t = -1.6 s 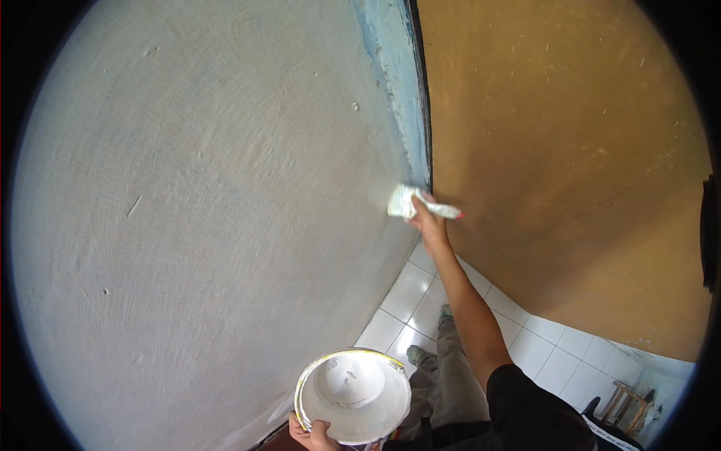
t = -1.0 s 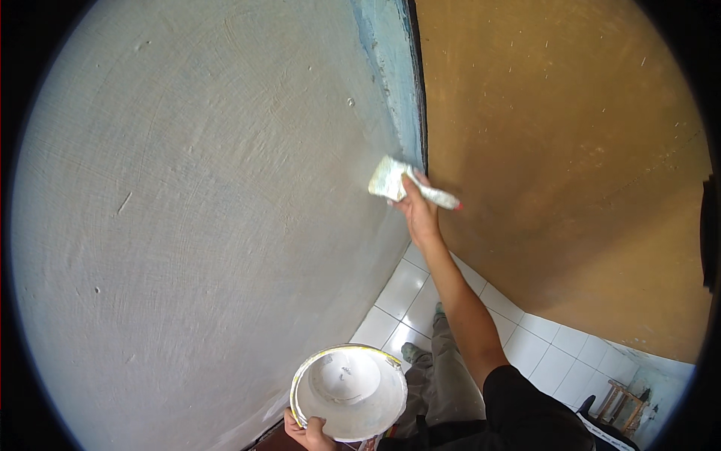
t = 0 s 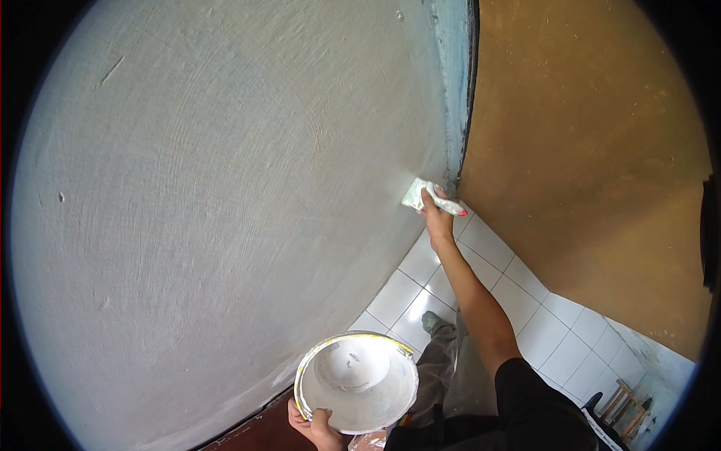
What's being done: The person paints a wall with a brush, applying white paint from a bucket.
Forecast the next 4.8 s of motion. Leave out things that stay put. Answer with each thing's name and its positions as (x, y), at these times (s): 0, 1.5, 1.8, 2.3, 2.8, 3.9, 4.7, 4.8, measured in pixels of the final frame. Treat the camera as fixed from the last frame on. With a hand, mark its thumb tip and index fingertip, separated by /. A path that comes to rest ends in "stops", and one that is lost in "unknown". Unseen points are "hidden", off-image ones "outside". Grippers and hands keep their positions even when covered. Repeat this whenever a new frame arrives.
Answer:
white paintbrush with red handle tip: (429, 197) (411, 181) (411, 208) (404, 165) (413, 178) (406, 223) (361, 202) (326, 184)
small paint bucket with yellow handle: (356, 381) (350, 388) (353, 385) (352, 386) (344, 390) (351, 385) (335, 394) (334, 394)
left hand: (324, 414)/(316, 401) (322, 414)/(310, 392) (325, 414)/(318, 400) (326, 412)/(319, 399) (318, 415)/(310, 402) (324, 409)/(312, 394) (313, 422)/(305, 416) (313, 421)/(305, 416)
right hand: (424, 192)/(431, 185) (409, 180)/(408, 167) (408, 204)/(409, 196) (399, 166)/(397, 155) (408, 174)/(412, 164) (394, 219)/(397, 212) (346, 199)/(360, 179) (311, 191)/(328, 154)

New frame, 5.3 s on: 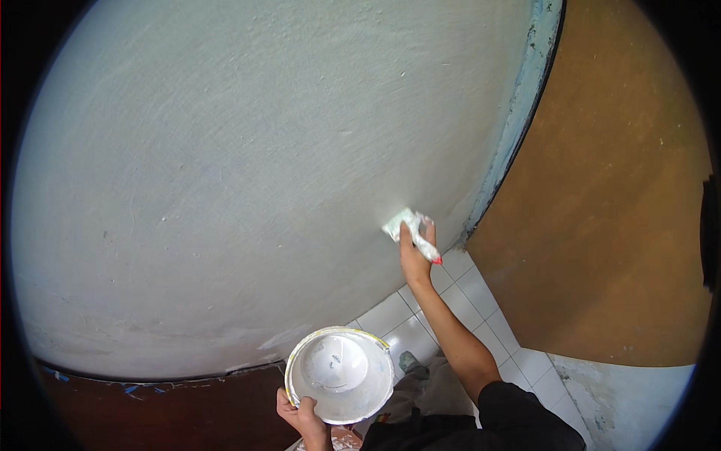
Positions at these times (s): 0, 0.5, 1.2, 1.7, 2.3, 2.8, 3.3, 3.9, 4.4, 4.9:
white paintbrush with red handle tip: (411, 231) (413, 247) (409, 258) (398, 247) (395, 249) (392, 259) (398, 226) (387, 230) (381, 244) (387, 264)
left hand: (309, 402)/(300, 400) (317, 397)/(310, 392) (319, 394)/(314, 387) (317, 394)/(308, 394) (322, 396)/(315, 388) stops
right hand: (402, 226)/(415, 215) (405, 240)/(419, 230) (406, 253)/(416, 247) (394, 243)/(406, 236) (398, 246)/(402, 240) (389, 254)/(398, 249) (399, 226)/(407, 216) (386, 226)/(395, 217) (379, 240)/(389, 233) (383, 260)/(392, 256)

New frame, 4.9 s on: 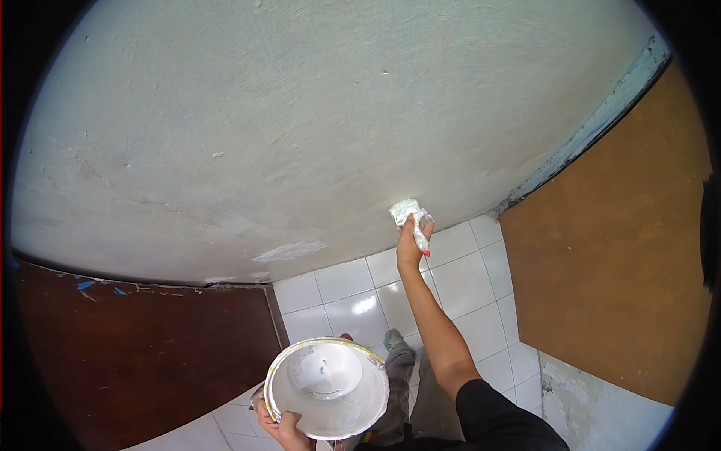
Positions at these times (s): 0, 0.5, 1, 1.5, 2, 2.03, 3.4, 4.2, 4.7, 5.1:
white paintbrush with red handle tip: (412, 221) (400, 211) (391, 197) (376, 215) (372, 235) (373, 236) outside outside (560, 416) (578, 383)
small paint bucket with yellow handle: (327, 388) (325, 390) (323, 390) (324, 390) (328, 391) (328, 391) outside (462, 440) (488, 384) (464, 393)
left hand: (293, 416)/(282, 401) (293, 418)/(282, 401) (295, 419)/(281, 397) (297, 419)/(284, 400) (300, 420)/(288, 404) (300, 420)/(288, 404) outside outside (412, 419)/(397, 436) (396, 423)/(380, 440)
right hand: (410, 215)/(422, 210) (397, 207)/(414, 197) (385, 194)/(407, 181) (373, 210)/(390, 200) (369, 230)/(384, 223) (371, 231)/(384, 225) outside outside (543, 433)/(555, 393) (557, 401)/(563, 353)

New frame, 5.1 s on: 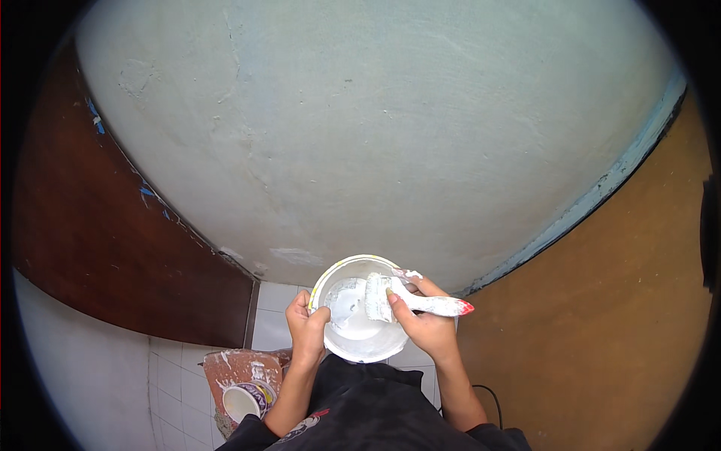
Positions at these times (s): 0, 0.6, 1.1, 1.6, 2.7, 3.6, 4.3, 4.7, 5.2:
white paintbrush with red handle tip: (406, 301) (386, 300) (366, 262) (342, 24) outside (318, 174) (306, 167) outside outside
small paint bucket with yellow handle: (362, 308) (338, 291) (318, 282) (307, 241) (296, 256) (271, 288) (269, 293) (257, 269) (262, 268)
left hand: (327, 311)/(317, 312) (301, 295)/(295, 290) (282, 283)/(273, 281) (270, 241)/(261, 239) (265, 258)/(259, 254) (243, 299)/(237, 293) (241, 304)/(235, 299) (229, 280)/(223, 276) (237, 277)/(231, 273)
right hand: (391, 298)/(397, 279) (376, 294)/(384, 271) (353, 261)/(369, 230) (349, 19)/(331, 3) outside (331, 168)/(321, 156) (319, 153)/(311, 146) outside outside

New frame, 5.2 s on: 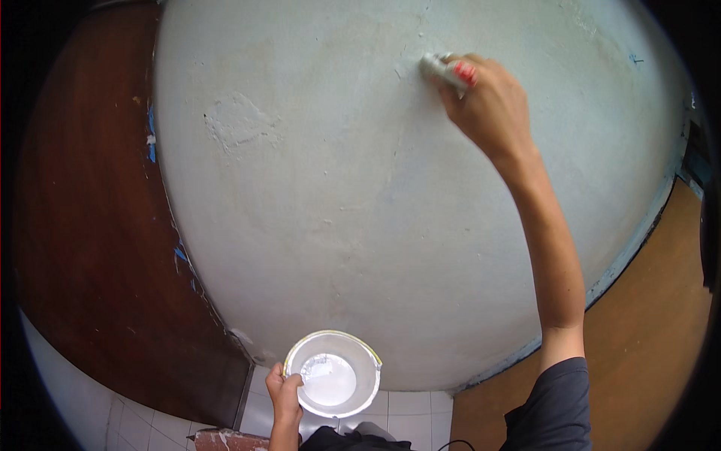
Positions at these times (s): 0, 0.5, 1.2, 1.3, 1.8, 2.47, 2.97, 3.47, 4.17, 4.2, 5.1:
white paintbrush with red handle tip: (446, 71) (383, 183) (387, 109) (400, 60) (357, 110) (361, 65) (330, 263) (346, 359) (323, 388) (323, 390) (379, 381)
small paint bucket with yellow handle: (332, 373) (329, 370) (329, 378) (329, 378) (317, 372) (306, 373) (278, 378) (293, 369) (332, 381) (333, 381) (317, 373)
left hand: (302, 380)/(295, 375) (299, 376)/(292, 371) (296, 386)/(294, 374) (297, 384)/(293, 375) (288, 380)/(284, 368) (276, 381)/(271, 374) (251, 392)/(244, 384) (261, 383)/(250, 392) (303, 397)/(292, 407) (303, 397)/(292, 407) (290, 390)/(282, 400)
right hand: (439, 94)/(441, 85) (385, 187)/(389, 185) (386, 122)/(391, 113) (394, 80)/(401, 72) (354, 126)/(369, 122) (360, 83)/(364, 77) (321, 273)/(323, 265) (342, 363)/(344, 336) (325, 389)/(315, 374) (326, 392)/(314, 376) (383, 374)/(379, 361)

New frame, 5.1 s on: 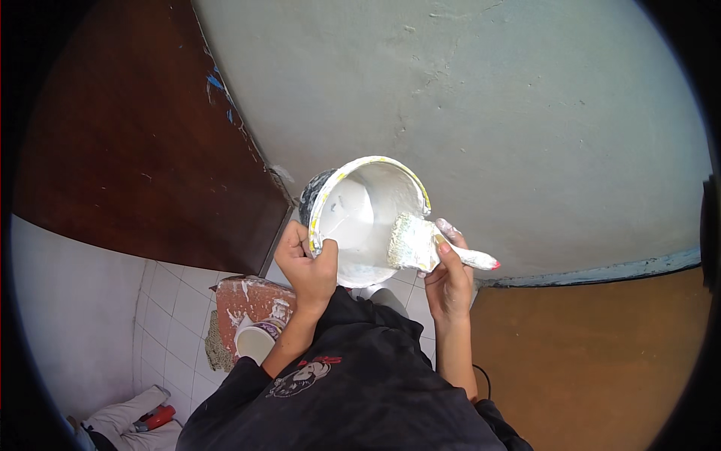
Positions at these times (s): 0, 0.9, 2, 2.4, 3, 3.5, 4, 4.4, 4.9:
white paintbrush with red handle tip: (434, 248) (524, 143) hidden outside (379, 38) (351, 68) outside (375, 98) (365, 130)
small paint bucket with yellow handle: (363, 221) (363, 217) (325, 199) (312, 203) (313, 203) (315, 205) (309, 217) (302, 221) (306, 226)
left hand: (323, 239)/(310, 252) (319, 235)/(306, 246) (290, 216)/(276, 224) (279, 220)/(265, 230) (279, 220)/(265, 228) (281, 219)/(267, 228) (276, 231)/(262, 241) (271, 239)/(259, 249) (276, 244)/(263, 252)
right hand: (443, 241)/(440, 222) (497, 147)/(510, 106) unknown

